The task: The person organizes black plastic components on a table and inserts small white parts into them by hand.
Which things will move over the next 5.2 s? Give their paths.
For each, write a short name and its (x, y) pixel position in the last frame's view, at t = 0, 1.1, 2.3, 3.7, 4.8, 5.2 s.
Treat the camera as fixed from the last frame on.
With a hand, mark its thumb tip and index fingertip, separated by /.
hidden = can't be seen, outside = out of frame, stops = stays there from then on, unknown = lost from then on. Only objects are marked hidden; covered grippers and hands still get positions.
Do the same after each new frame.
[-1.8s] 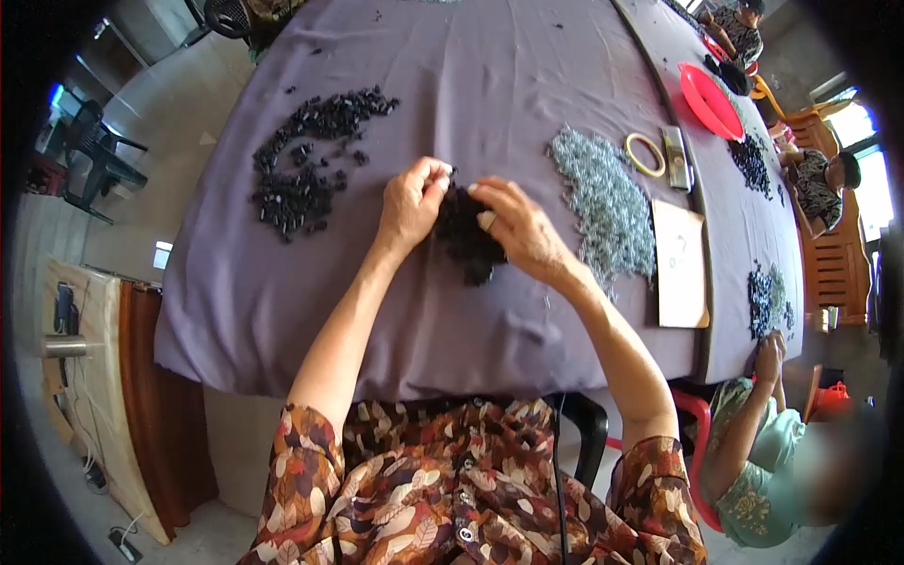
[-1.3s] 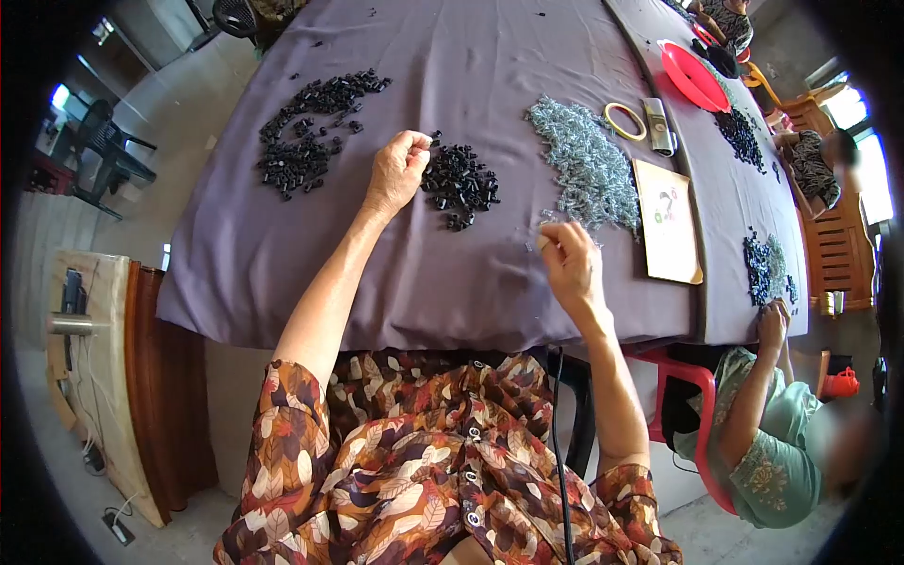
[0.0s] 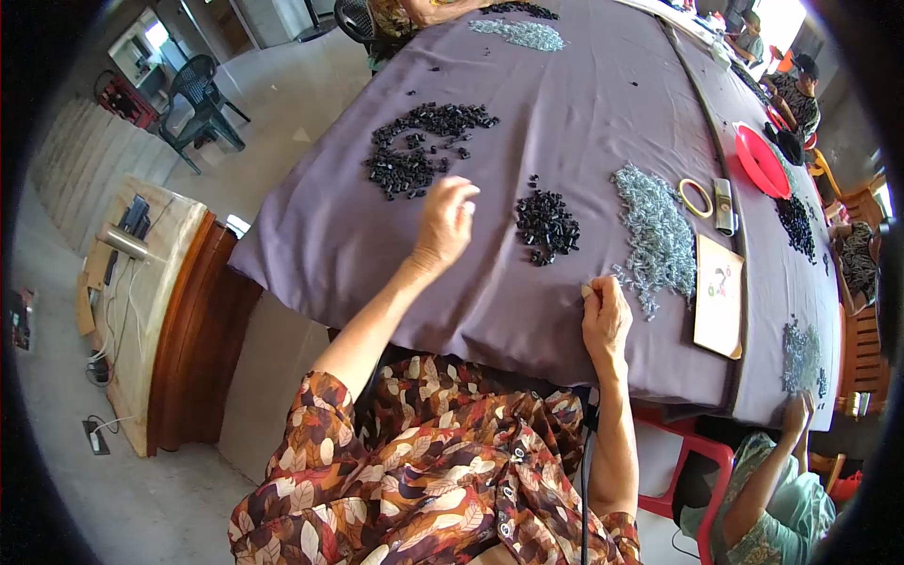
handful of black plastic parts: (403, 172) (503, 201) (511, 226) stops
left hand: (467, 204)/(473, 190) (518, 210)/(514, 191) (526, 161)/(531, 159) (513, 165)/(517, 163) (480, 143)/(487, 135) (526, 169)/(530, 167)

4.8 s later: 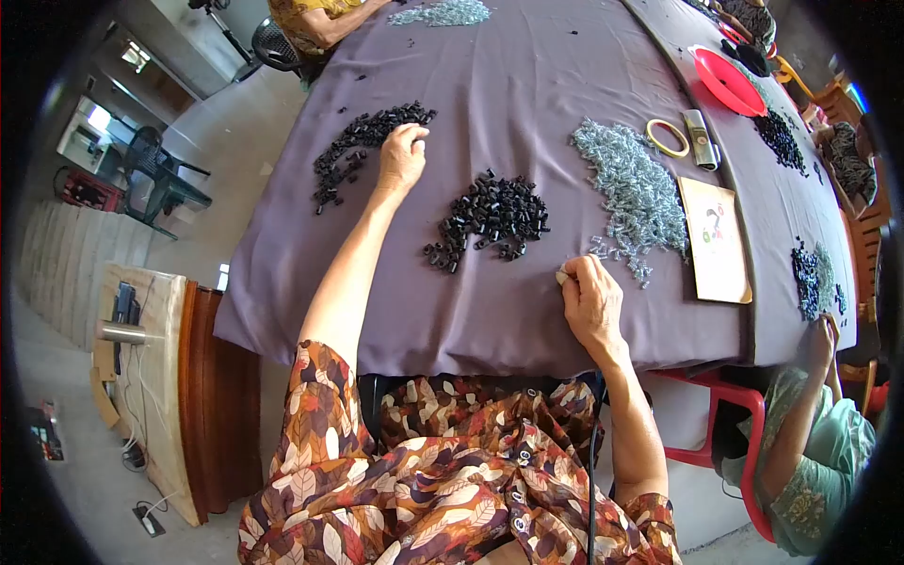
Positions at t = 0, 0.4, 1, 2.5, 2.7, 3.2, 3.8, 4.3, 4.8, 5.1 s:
left hand: (419, 142)/(424, 132) (471, 158)/(476, 154) (434, 234)/(437, 229) (526, 283)/(528, 275) (529, 285)/(532, 279) (532, 285)/(537, 281) (529, 271)/(537, 268) stops
right hand: (566, 277)/(571, 273) (565, 277)/(571, 275) (566, 275)/(573, 273) (551, 285)/(555, 280) (548, 286)/(551, 282) (546, 290)/(551, 286) (551, 290)/(549, 277) (616, 269)/(611, 264) (585, 283)/(583, 276) (615, 234)/(609, 219)

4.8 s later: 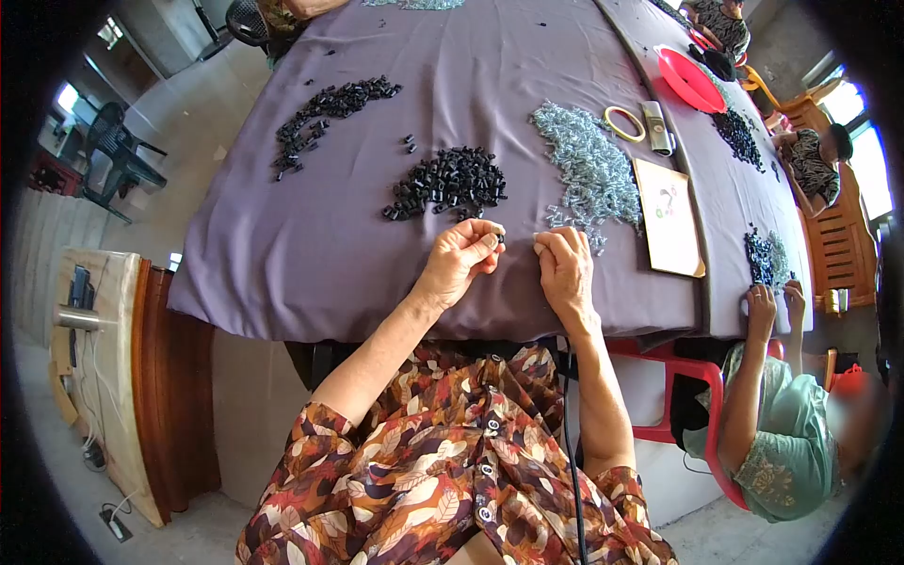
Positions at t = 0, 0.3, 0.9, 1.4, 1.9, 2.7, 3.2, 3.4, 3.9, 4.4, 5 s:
small black plastic socket: (500, 237) (501, 239) (503, 242) (501, 274) (499, 273) (501, 274) (501, 274) (502, 273) (488, 258) (498, 264) (498, 264)
black plastic sleeve: hidden hidden hidden hidden hidden hidden (467, 218) (467, 217) (484, 240) (503, 265) (501, 265)
left hand: (492, 236)/(500, 233) (494, 237)/(501, 234) (503, 245)/(509, 243) (496, 274)/(501, 270) (495, 272)/(500, 269) (494, 270)/(501, 268) (494, 272)/(500, 269) (494, 270)/(500, 266) (481, 257)/(487, 252) (492, 261)/(494, 260) (494, 263)/(495, 263)
right hand: (544, 246)/(542, 240) (574, 201)/(568, 187) (550, 186)/(543, 168) (505, 218)/(501, 210) (486, 223)/(487, 211) (480, 227)/(482, 217) (480, 228)/(482, 214) (479, 227)/(483, 220) (506, 227)/(510, 224) (513, 257)/(507, 260) (509, 260)/(510, 262)

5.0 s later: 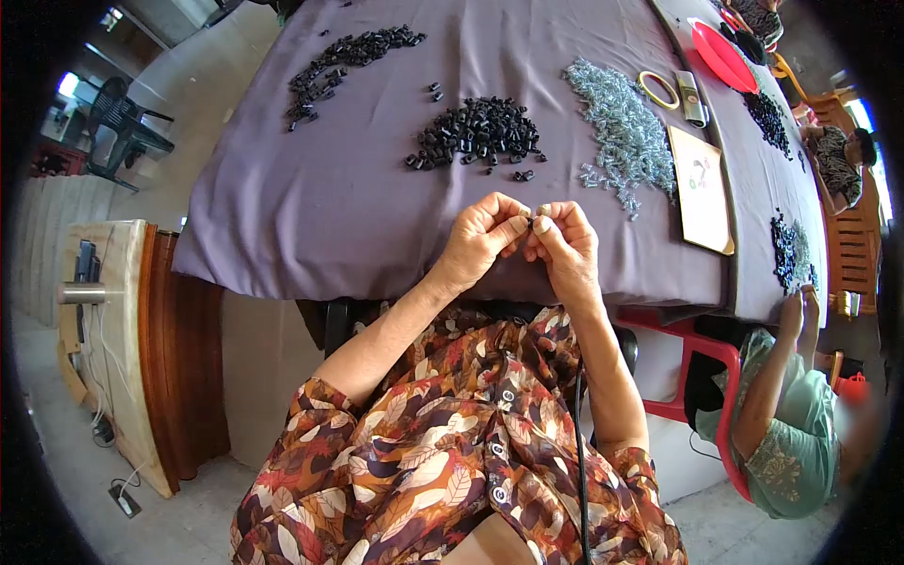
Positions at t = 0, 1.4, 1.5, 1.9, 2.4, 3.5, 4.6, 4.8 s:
small black plastic socket: (530, 220) (532, 231) (532, 230) (530, 226) (532, 227) hidden (529, 222) (505, 220)
right hand: (542, 216)/(542, 219) (536, 226)/(550, 238) (538, 227)/(549, 238) (535, 224)/(540, 231) (540, 221)/(539, 233) (527, 226)/(537, 240) (533, 228)/(530, 221) (517, 242)/(524, 216)

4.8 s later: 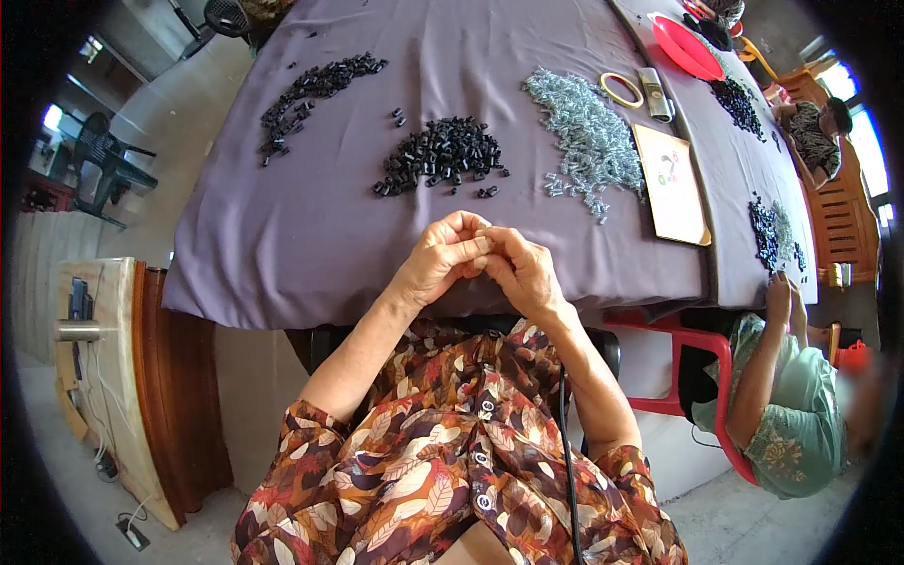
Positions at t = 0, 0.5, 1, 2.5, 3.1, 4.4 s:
small black plastic socket: (468, 237) (412, 238) (362, 241) stops
small black plastic socket: hidden hidden hidden hidden (498, 224) (465, 224)
left hand: (485, 237)/(487, 227) (403, 225)/(394, 225) (365, 220)/(356, 227) (497, 206)/(490, 203) (494, 229)/(498, 224) (465, 229)/(466, 222)
right hand: (481, 259)/(486, 232) (566, 205)/(566, 196) (565, 201)/(564, 196) (539, 219)/(539, 213) (510, 230)/(513, 225) (484, 199)/(485, 191)

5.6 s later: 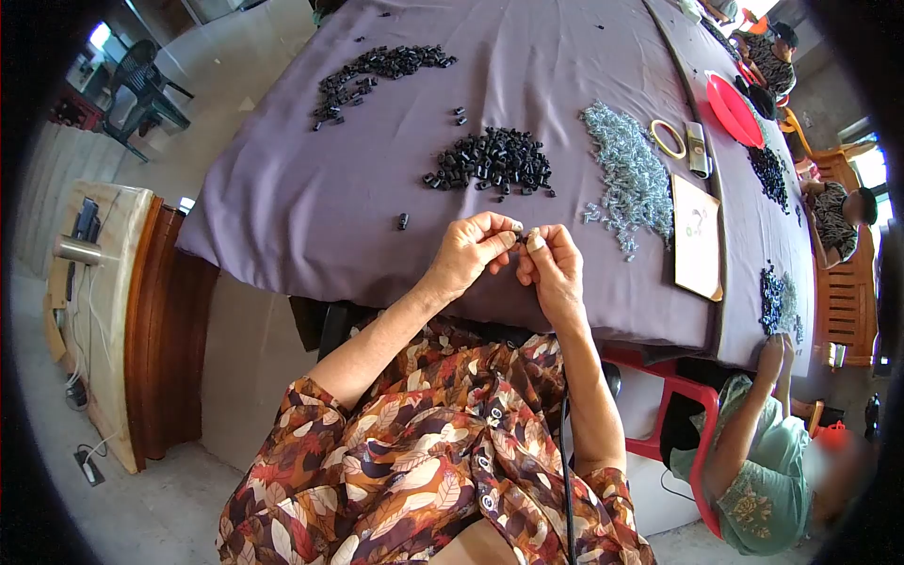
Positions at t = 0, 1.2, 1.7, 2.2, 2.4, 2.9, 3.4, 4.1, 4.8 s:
left hand: (513, 234)/(516, 233) (516, 245)/(518, 246) (518, 246)/(521, 247) (515, 249)/(517, 249) (518, 250)/(516, 252) (514, 246)/(518, 246) (516, 252)/(515, 254) (519, 248)/(520, 246) (515, 240)/(518, 241)
right hand: (535, 235)/(532, 241) (531, 244)/(534, 250) (529, 245)/(532, 251) (527, 247)/(533, 253) (527, 249)/(532, 255) (530, 244)/(534, 253) (522, 251)/(530, 257) (531, 244)/(534, 252) (529, 243)/(531, 256)

